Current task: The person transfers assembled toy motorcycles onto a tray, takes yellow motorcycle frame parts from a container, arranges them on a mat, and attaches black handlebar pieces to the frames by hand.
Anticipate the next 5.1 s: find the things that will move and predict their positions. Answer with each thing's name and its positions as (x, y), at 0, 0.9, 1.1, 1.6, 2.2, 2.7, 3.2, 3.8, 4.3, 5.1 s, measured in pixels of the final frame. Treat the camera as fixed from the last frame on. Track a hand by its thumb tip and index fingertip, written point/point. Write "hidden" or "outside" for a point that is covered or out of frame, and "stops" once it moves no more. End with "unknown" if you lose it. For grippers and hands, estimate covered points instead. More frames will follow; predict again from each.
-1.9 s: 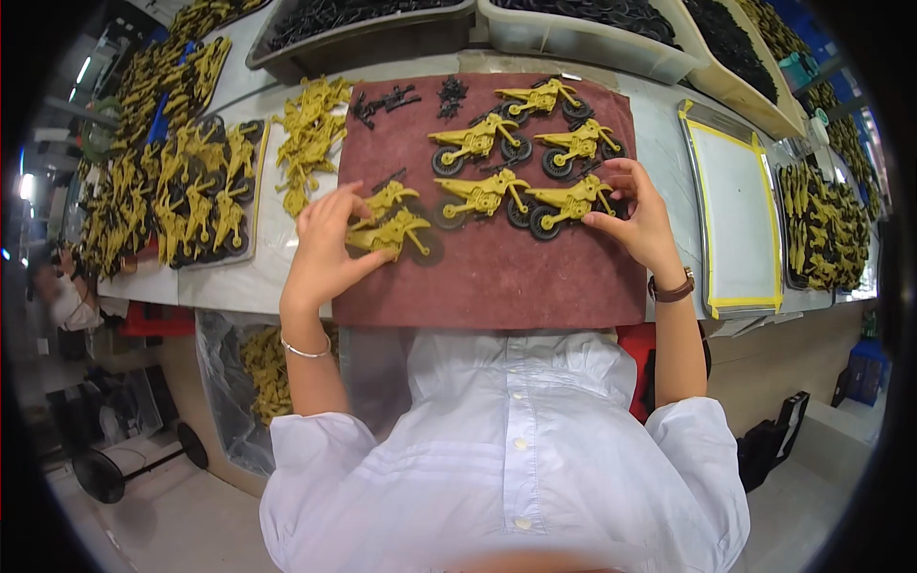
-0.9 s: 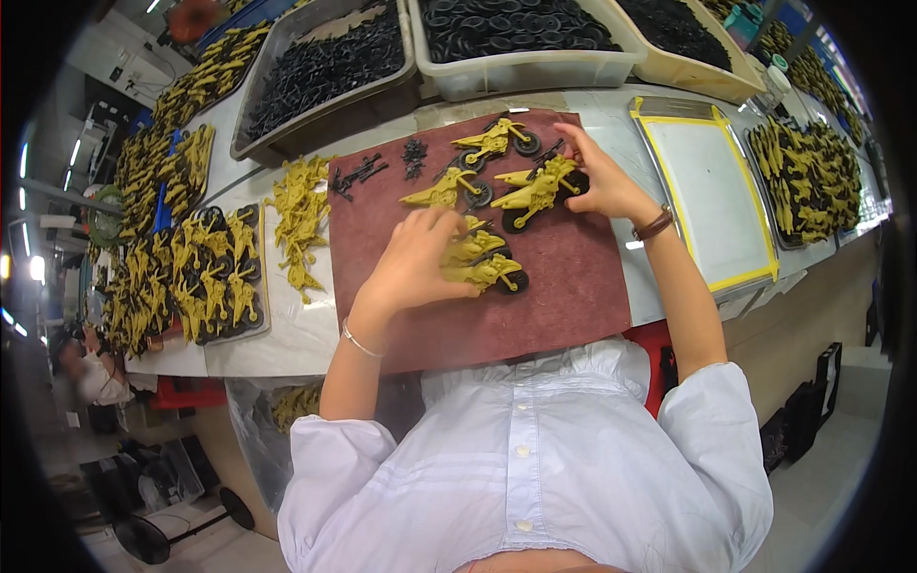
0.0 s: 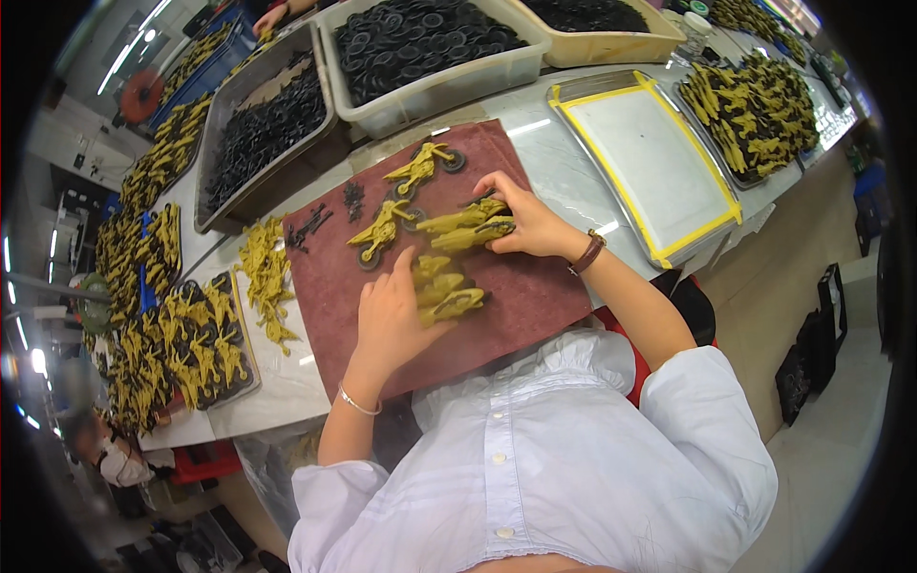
bunch of three yellow toy motorcycles: (447, 286) (572, 177) (639, 180) (660, 198) (671, 200) (672, 199) (658, 165) (662, 112) (653, 111) (641, 113)
pair of yellow toy motorcycles: (468, 225) (652, 128) (659, 128) (662, 124) (641, 84) (626, 79) (636, 74) (636, 74) (649, 75) (622, 77)
left hand: (450, 331)/(410, 252) (580, 213)/(565, 153) (632, 208)/(636, 155) (650, 216)/(649, 169) (652, 224)/(655, 176) (655, 219)/(657, 177) (651, 191)/(636, 142) (661, 137)/(644, 86) (658, 93)/(630, 70) (608, 85)/(600, 91)
right hand: (489, 244)/(479, 197) (656, 152)/(652, 113) (660, 156)/(658, 113) (666, 152)/(655, 109) (660, 108)/(636, 77) (645, 97)/(638, 66) (697, 147)/(702, 125) (690, 212)/(703, 190) (668, 136)/(677, 115) (667, 131)/(670, 111)

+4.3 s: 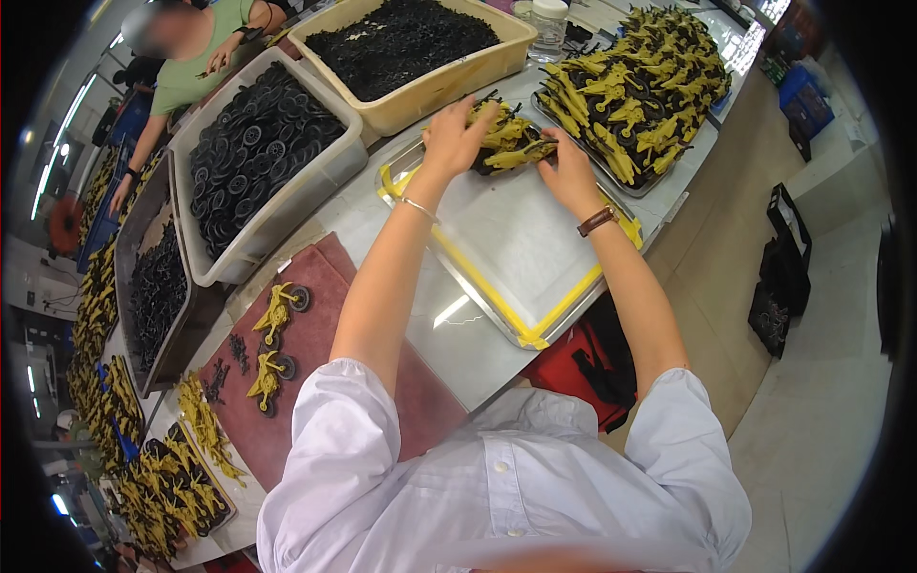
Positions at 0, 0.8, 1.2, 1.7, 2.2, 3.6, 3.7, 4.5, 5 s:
pair of yellow toy motorcycles: (274, 348) (274, 348) (274, 348) (274, 348) (274, 348) (297, 333) (305, 330) (565, 180) (571, 174)
left hand: (507, 126)/(477, 104) (457, 130)/(454, 136) (453, 128)/(445, 121) (468, 145)/(444, 135) (498, 154)/(488, 138) (300, 355)/(275, 333) (312, 350)/(293, 326) (564, 202)/(548, 175) (578, 191)/(561, 142)
right hand: (538, 165)/(544, 136) (538, 158)/(538, 131) (539, 158)/(538, 132) (544, 159)/(548, 138) (549, 159)/(550, 136) (302, 312)/(298, 293) (310, 310)/(305, 296) (540, 316)/(541, 301) (541, 321)/(539, 303)

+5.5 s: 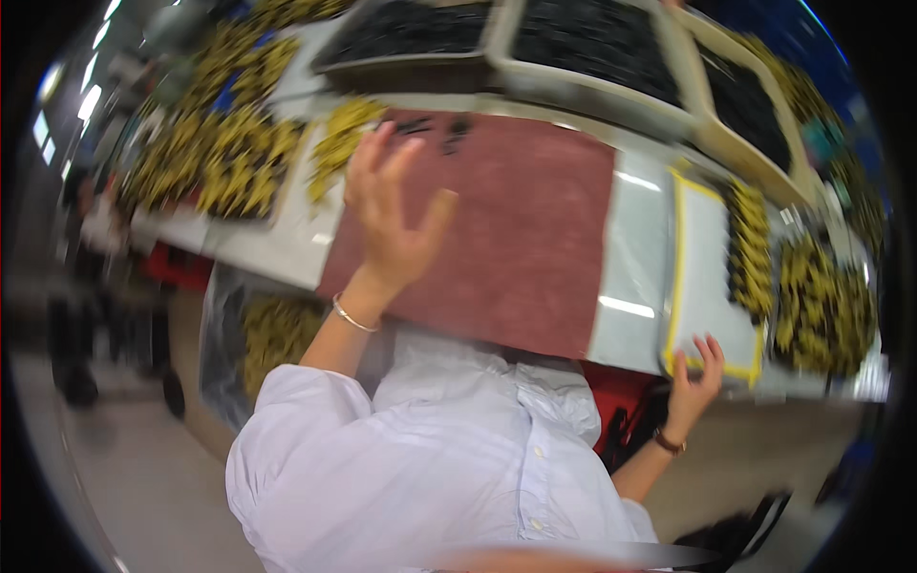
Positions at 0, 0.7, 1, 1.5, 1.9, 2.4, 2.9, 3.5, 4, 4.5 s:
handful of yellow motorcycle frames: hidden hidden hidden hidden hidden hidden (287, 327) (257, 363) (250, 257) (437, 188)
yellow motorcycle frame: hidden hidden hidden hidden hidden hidden hidden hidden (305, 303) (503, 262)
left hand: (452, 194)/(418, 141) (317, 341)/(271, 328) (290, 312)/(252, 310) (314, 329)/(279, 310) (319, 336)/(286, 311) (316, 328)/(282, 307) (304, 332)/(278, 315) (274, 361)/(248, 346) (270, 273)/(249, 237) (476, 243)/(462, 177)
right hand: (684, 357)/(697, 342) (496, 235)/(489, 216) (490, 231)/(483, 211) (493, 230)/(489, 212) (490, 229)/(484, 212) (486, 231)/(480, 215) (480, 237)/(475, 222) (472, 248)/(468, 231) (455, 268)/(451, 235) (494, 270)/(494, 232)

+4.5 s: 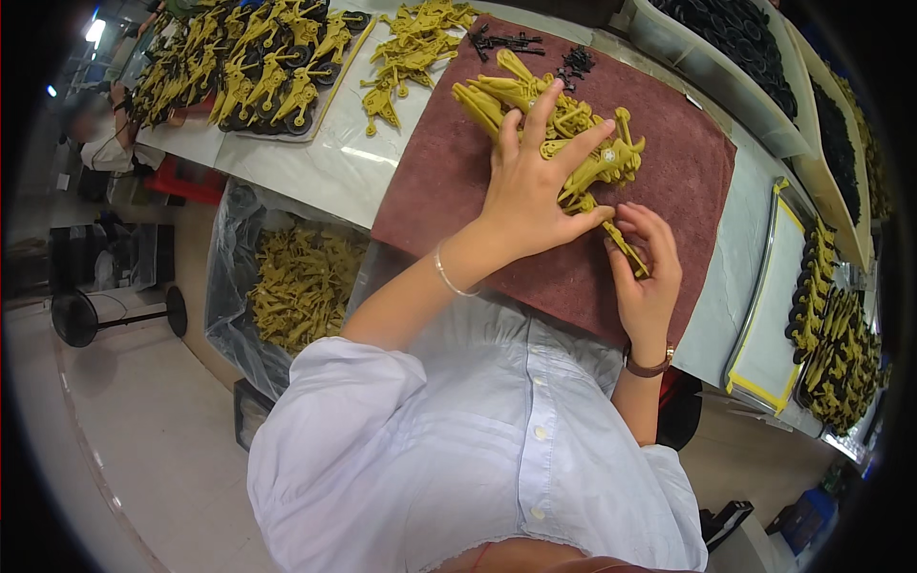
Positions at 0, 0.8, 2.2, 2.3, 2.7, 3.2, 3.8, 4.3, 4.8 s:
handful of yellow motorcycle frames: (559, 132) (547, 154) stops
handful of yellow motorcycle frames: hidden hidden hidden hidden (339, 261) (317, 262) (312, 270) (268, 285) (509, 124)
left hand: (596, 213)/(608, 133) (477, 202)/(450, 139) (379, 241)/(344, 219) (385, 249)/(348, 218) (357, 258)/(326, 242) (330, 280)/(302, 254) (321, 291)/(299, 259) (264, 279)/(249, 249) (567, 174)/(481, 14)
right hand: (608, 249)/(622, 208) (610, 250)/(617, 226) (619, 245)/(624, 222) (618, 248)/(623, 225) (610, 256)/(621, 228) (613, 264)/(624, 235) (611, 266)/(622, 239) (611, 265)/(621, 238) (625, 310)/(671, 227)

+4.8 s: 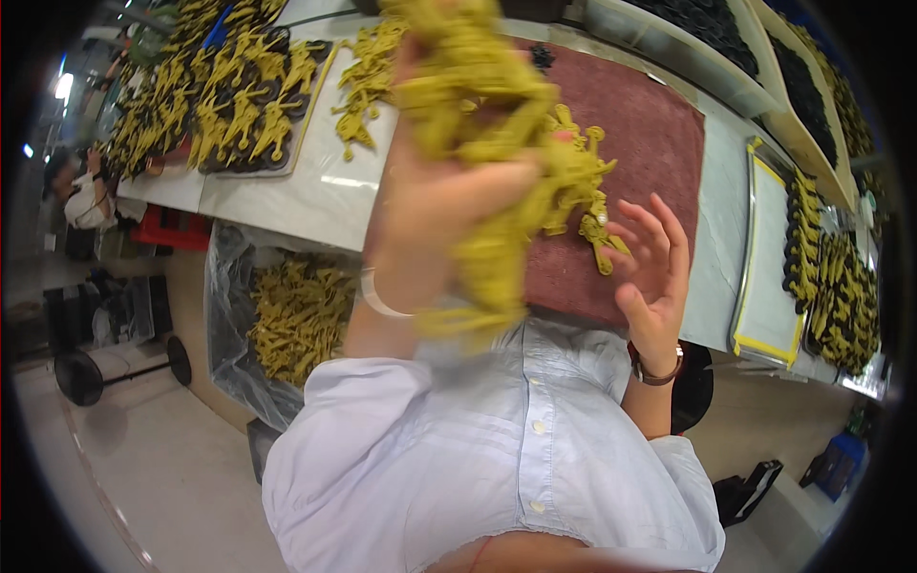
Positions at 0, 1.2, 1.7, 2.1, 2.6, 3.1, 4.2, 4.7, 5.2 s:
handful of yellow motorcycle frames: (473, 129) (512, 190) stops
yellow motorcycle frame: (599, 236) (728, 247) (741, 244) stops
yellow motorcycle frame: hidden (662, 212) (654, 220) (657, 259) (718, 237) (677, 96) (656, 92) stops
yellow motorcycle frame: hidden (681, 215) (675, 237) (683, 292) (723, 260) (733, 142) (729, 158) stops
yellow motorcycle frame: hidden (652, 178) (652, 178) (652, 178) (652, 178) (652, 178) (654, 188) (674, 213) (688, 221)
yellow motorcycle frame: hidden (610, 144) (610, 144) (610, 144) (610, 144) (610, 144) (614, 153) (609, 163) (694, 178)
left hand: (535, 167)/(429, 26) (626, 250)/(640, 185) (632, 264)/(658, 242) (659, 300)/(676, 282) (702, 257)/(707, 251) (667, 104)/(670, 101) (595, 184)/(621, 185) (606, 169)/(614, 150) (655, 226)/(698, 204)
right hand: (618, 291)/(649, 201) (722, 273)/(731, 260) (679, 260)/(674, 245) (681, 296)/(682, 280) (733, 252)/(733, 244) (724, 176)/(728, 172) (650, 226)/(631, 209) (637, 244)/(667, 208) (656, 246)/(688, 218)

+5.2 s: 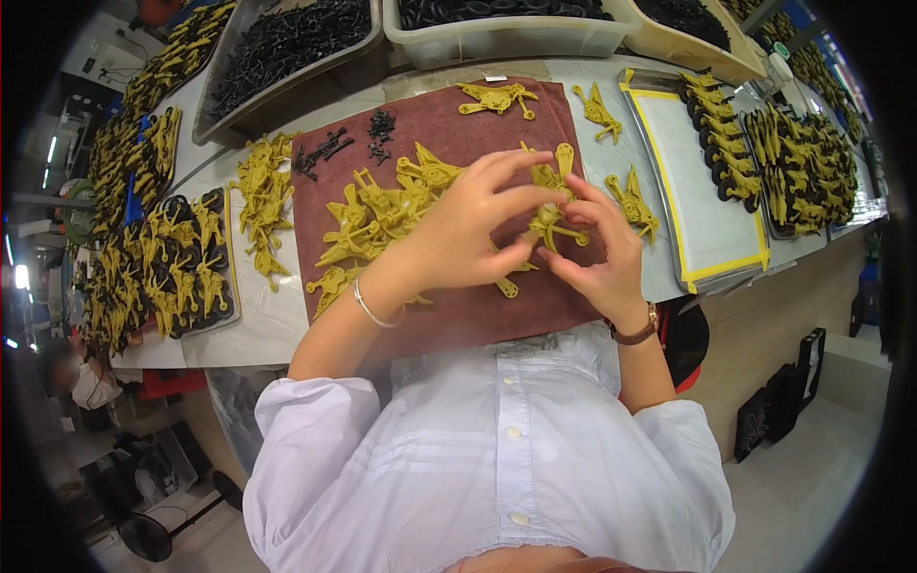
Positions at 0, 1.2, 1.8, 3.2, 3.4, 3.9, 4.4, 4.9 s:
yellow motorcycle frame: (632, 205) (632, 205) (632, 205) (564, 251) (557, 256) (545, 257) stops
yellow motorcycle frame: (549, 225) (611, 98) (596, 91) stops
yellow motorcycle frame: (546, 175) (527, 146) (516, 144) (521, 153) stops
left hand: (530, 237)/(561, 196) (548, 180)/(555, 175) (512, 174)/(529, 156) (561, 304)/(561, 279) (541, 287)/(537, 277) (497, 240)/(517, 231) (504, 238)/(493, 199) (527, 274)/(537, 238)
right hand: (546, 249)/(563, 209) (644, 113)/(642, 109) (624, 176)/(628, 148) (598, 240)/(579, 227) (599, 240)/(583, 220) (586, 265)/(572, 237) (589, 247)/(587, 230) (547, 271)/(555, 252)

